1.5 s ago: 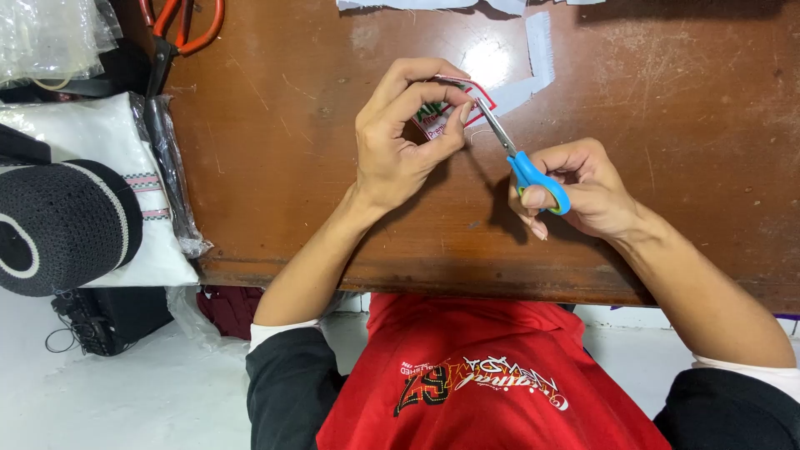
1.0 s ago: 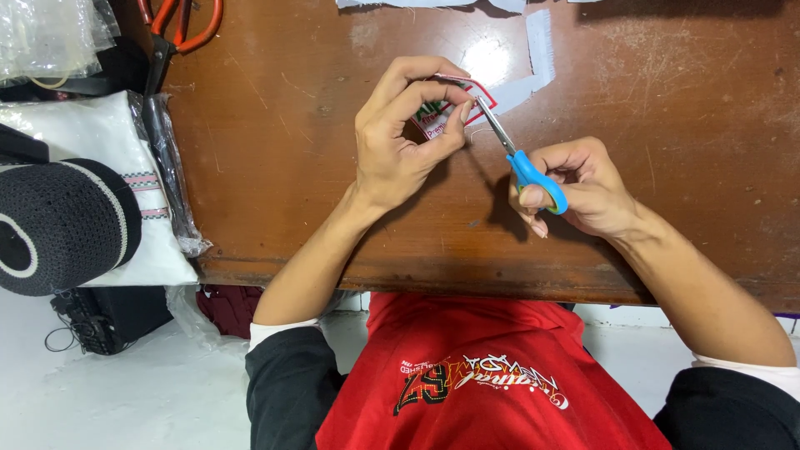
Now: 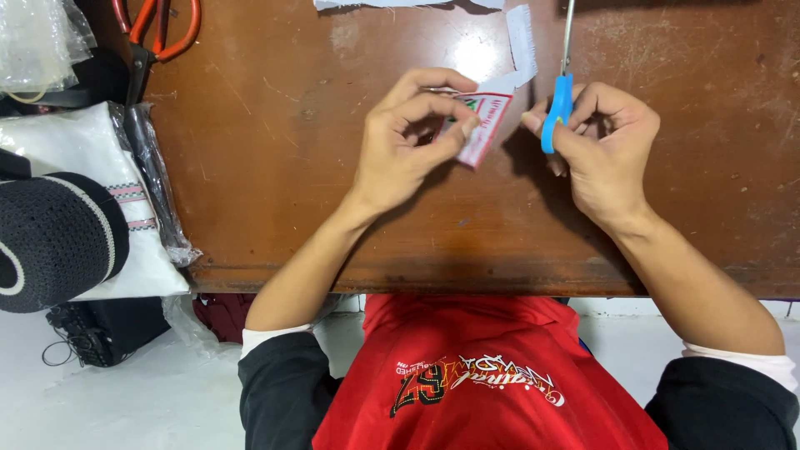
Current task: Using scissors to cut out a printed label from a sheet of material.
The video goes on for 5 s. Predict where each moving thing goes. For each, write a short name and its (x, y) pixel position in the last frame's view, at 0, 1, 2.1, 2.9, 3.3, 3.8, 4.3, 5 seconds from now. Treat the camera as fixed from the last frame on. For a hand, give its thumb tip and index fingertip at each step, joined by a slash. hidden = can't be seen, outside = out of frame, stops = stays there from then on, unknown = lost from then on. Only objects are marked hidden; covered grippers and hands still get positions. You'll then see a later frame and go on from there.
small blue-handled scissors: (564, 82) (594, 63) (540, 100) (546, 94) (549, 90) (496, 153) (496, 149) (541, 108)
red-bordered Alpha label: (472, 122) (506, 117) (483, 110) (482, 117) (478, 117) (444, 93) (447, 97) (460, 105)
left hand: (472, 126)/(473, 116) (455, 94)/(459, 72) (485, 131)/(486, 123) (484, 132)/(482, 123) (477, 128)/(476, 118) (442, 95)/(439, 92) (445, 99)/(442, 96) (456, 111)/(455, 100)
right hand: (528, 116)/(574, 142) (551, 96)/(598, 127) (510, 133)/(559, 156) (512, 128)/(561, 150) (514, 125)/(552, 146) (505, 191)/(514, 206) (504, 186)/(516, 203) (508, 152)/(546, 162)

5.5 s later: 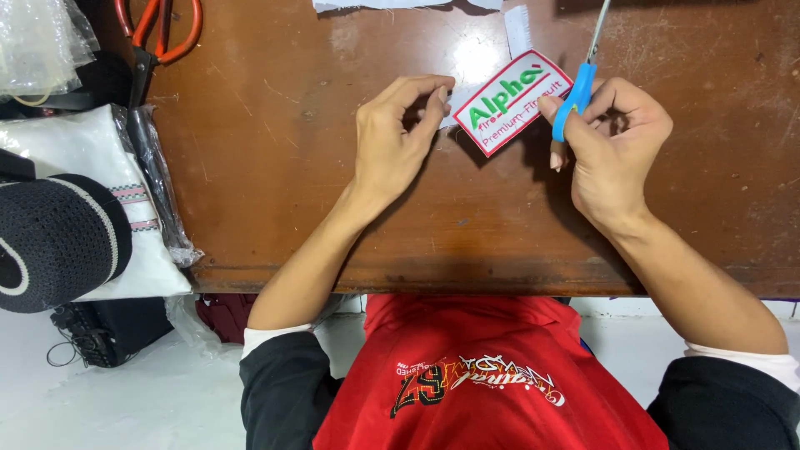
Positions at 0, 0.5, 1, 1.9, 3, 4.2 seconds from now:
small blue-handled scissors: (588, 70) (563, 84) (541, 96) (536, 106) (558, 95) (508, 123)
red-bordered Alpha label: (514, 104) (496, 118) (485, 120) (482, 121) (488, 124) (436, 89)
left hand: (439, 95)/(451, 87) (482, 125)/(480, 100) (491, 150)/(492, 127) (486, 144)/(488, 132) (487, 136)/(457, 75) (447, 117)/(447, 79)
right hand: (546, 100)/(592, 136) (525, 114)/(573, 146) (516, 132)/(560, 153) (513, 141)/(555, 159) (517, 125)/(567, 152) (522, 139)/(551, 138)

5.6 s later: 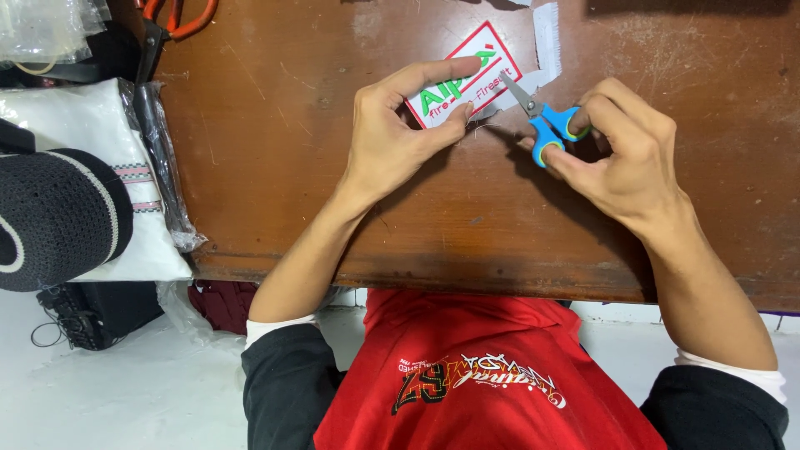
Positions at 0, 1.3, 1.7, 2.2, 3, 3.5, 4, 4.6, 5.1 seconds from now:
small blue-handled scissors: (540, 116) (564, 97) (562, 96) (563, 94) (538, 118) (534, 117) (550, 108) (545, 109) (560, 106)
red-bordered Alpha label: (464, 80) (501, 98) (504, 102) (506, 101) (506, 118) (517, 118) (511, 113) (505, 119) (487, 117)
left hand: (465, 112)/(472, 68) (504, 133)/(492, 101) (507, 185)/(514, 187) (431, 417)/(478, 428) (515, 121)/(525, 105) (519, 129)/(522, 126) (504, 117)/(508, 113) (509, 124)/(506, 121) (491, 125)/(492, 112)
right hand: (546, 137)/(580, 140) (526, 138)/(579, 139) (541, 139)/(592, 135) (538, 136)/(590, 134) (539, 158)/(569, 139) (534, 158)/(564, 144) (537, 155)/(570, 146) (535, 155)/(569, 148) (518, 146)/(555, 145)

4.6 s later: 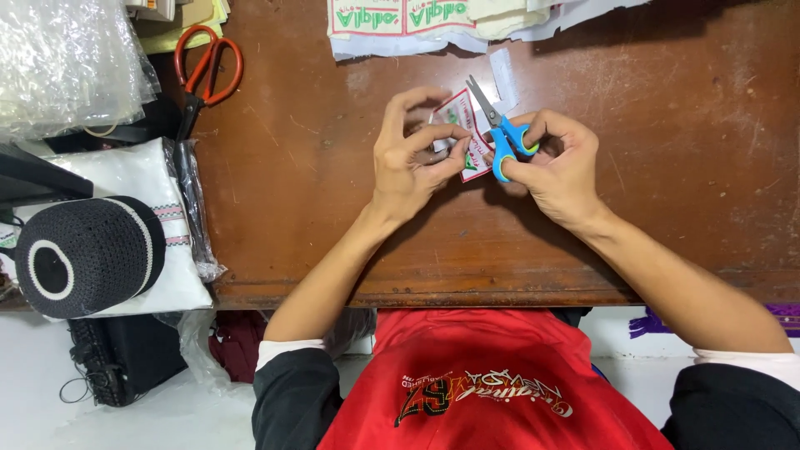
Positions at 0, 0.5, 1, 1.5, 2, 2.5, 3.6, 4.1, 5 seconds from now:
small blue-handled scissors: (500, 126) (510, 121) (481, 162) (480, 161) (481, 161) (481, 157) (481, 156) (481, 165) (548, 97)
red-bordered Alpha label: (465, 135) (452, 136) (435, 123) (434, 124) (433, 125) (433, 125) (433, 125) (431, 123) (488, 121)
left hand: (466, 137)/(462, 134) (456, 142)/(454, 131) (434, 124)/(433, 114) (433, 122)/(433, 116) (433, 122)/(433, 114) (434, 123)/(434, 117) (436, 125)/(434, 116) (431, 124)/(431, 115) (439, 126)/(436, 144)
right hand: (499, 166)/(525, 155) (481, 157)/(512, 154) (488, 188)/(498, 208) (482, 189)/(506, 207) (487, 187)/(505, 208) (494, 181)/(508, 207) (494, 180)/(507, 209) (490, 195)/(509, 215) (520, 130)/(563, 146)

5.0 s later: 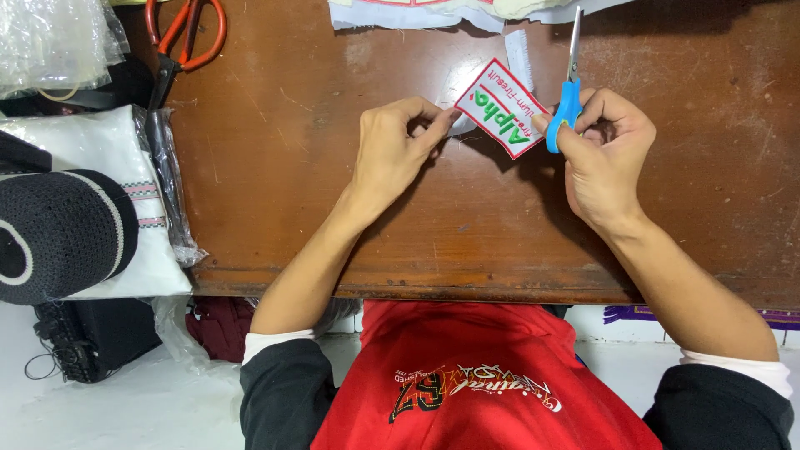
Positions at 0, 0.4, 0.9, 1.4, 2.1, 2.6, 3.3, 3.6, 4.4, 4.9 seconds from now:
small blue-handled scissors: (571, 87) (553, 97) (537, 101) (541, 110) (516, 135) (526, 123) (508, 156) (500, 162) (496, 164) (508, 154)
red-bordered Alpha label: (504, 109) (488, 124) (474, 128) (480, 127) (478, 131) (481, 136) (457, 127) (460, 131) stops
left hand: (452, 112)/(446, 132) (470, 139)/(449, 72) (480, 134)/(472, 92) (480, 127)/(477, 111) (477, 127)/(476, 125) (476, 130)/(472, 121) (452, 112)/(448, 105) (453, 113)/(448, 111) stops
right hand: (537, 121)/(583, 142) (523, 135)/(563, 151) (508, 141)/(529, 134) (534, 150)/(558, 147) (517, 160)/(541, 158) (521, 153)/(550, 156) (507, 196)/(514, 198) (507, 197)/(487, 200) (501, 201)/(496, 202) (508, 193)/(514, 203)

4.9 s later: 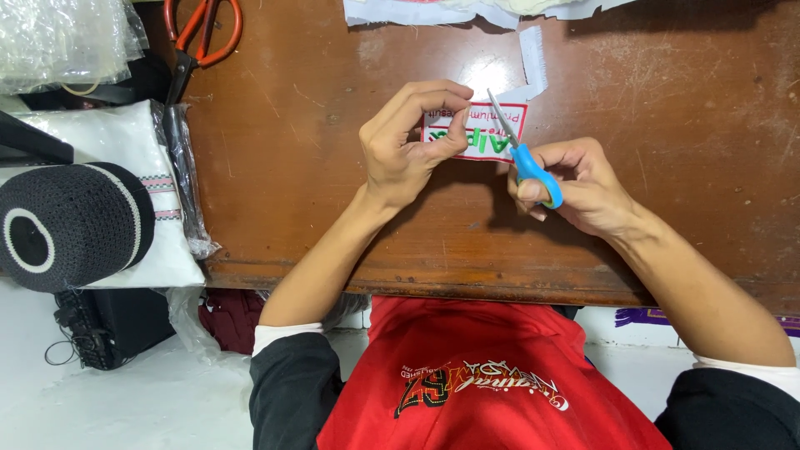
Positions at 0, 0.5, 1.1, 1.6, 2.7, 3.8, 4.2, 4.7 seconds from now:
small blue-handled scissors: (520, 151) (513, 159) (511, 157) (510, 156) (591, 86) (557, 111) (548, 113) (542, 115)
red-bordered Alpha label: (474, 131) (477, 131) (477, 128) (476, 128) (521, 125) (495, 137) (493, 134) (491, 140)
left hand: (468, 111)/(463, 107) (466, 111)/(466, 104) (465, 111)/(462, 105) (465, 113)/(462, 106) (461, 113)/(471, 100) (503, 138)/(505, 124) (501, 140)/(507, 136) (499, 137)/(500, 139)
right hand: (520, 192)/(525, 201) (527, 191)/(531, 213) (525, 187)/(535, 211) (520, 192)/(532, 211) (550, 119)/(601, 148) (522, 139)/(559, 154) (522, 145)/(556, 158) (523, 149)/(556, 160)

